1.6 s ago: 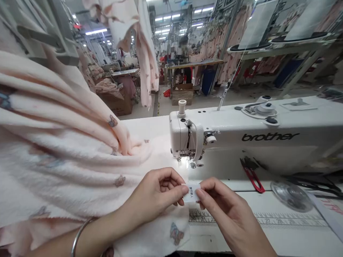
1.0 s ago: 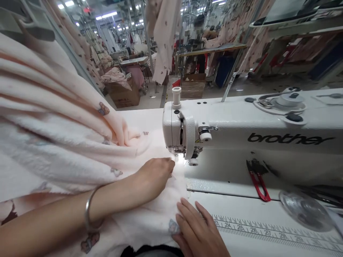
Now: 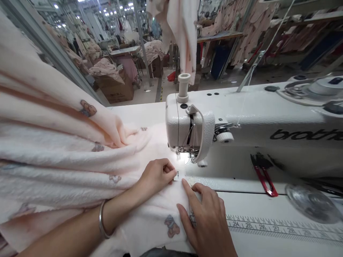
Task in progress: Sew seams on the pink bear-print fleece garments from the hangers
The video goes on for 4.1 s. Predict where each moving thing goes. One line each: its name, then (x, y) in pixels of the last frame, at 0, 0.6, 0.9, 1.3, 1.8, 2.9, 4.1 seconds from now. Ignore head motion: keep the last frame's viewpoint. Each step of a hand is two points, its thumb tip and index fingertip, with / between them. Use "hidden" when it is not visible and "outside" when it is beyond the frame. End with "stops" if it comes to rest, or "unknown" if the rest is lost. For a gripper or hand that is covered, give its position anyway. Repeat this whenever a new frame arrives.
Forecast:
pink bear-print fleece garment: (86, 157) (86, 157) (85, 157) (85, 156) (88, 155) (91, 151) (95, 148)
left hand: (177, 171)/(174, 175) (178, 171)/(175, 174) (164, 184)/(172, 170) (171, 202)/(179, 179) (169, 201)/(180, 181) (170, 183)/(178, 168) (170, 172)/(175, 165)
right hand: (183, 203)/(183, 181) (184, 203)/(183, 181) (183, 203)/(184, 181) (183, 202)/(183, 180) (184, 204)/(183, 181) (201, 178)/(184, 163) (197, 183)/(181, 164)

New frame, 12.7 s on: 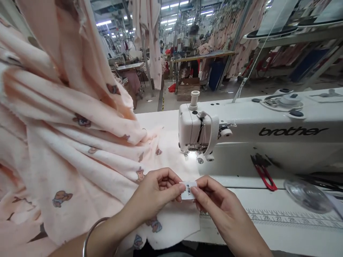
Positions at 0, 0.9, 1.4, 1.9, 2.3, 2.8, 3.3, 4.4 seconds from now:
pink bear-print fleece garment: (91, 146) (103, 150) (107, 152) (109, 151) (111, 151) (109, 152) (109, 150) (110, 149)
small white size label: (188, 191) (179, 180) (176, 177) (186, 173) (186, 172) (186, 172) (187, 172) hidden
left hand: (188, 186)/(182, 188) (176, 160)/(175, 163) (178, 171)/(177, 174) (188, 170)/(185, 173) (187, 169)/(185, 172) (183, 169)/(182, 168) (184, 193)/(190, 178) (181, 179)/(188, 169)
right hand: (192, 185)/(194, 196) (194, 210)/(190, 206) (195, 196)/(200, 197) (194, 198)/(194, 177) stops

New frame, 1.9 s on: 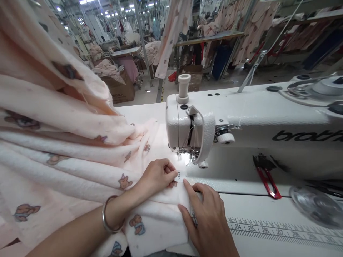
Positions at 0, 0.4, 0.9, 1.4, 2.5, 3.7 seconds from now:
pink bear-print fleece garment: (80, 153) (83, 153) (78, 155) (77, 154) (79, 147) (84, 147)
left hand: (178, 172)/(175, 175) (178, 171)/(176, 174) (173, 171)/(172, 169) (172, 200)/(180, 182) (170, 182)/(179, 171) (168, 170)/(177, 162)

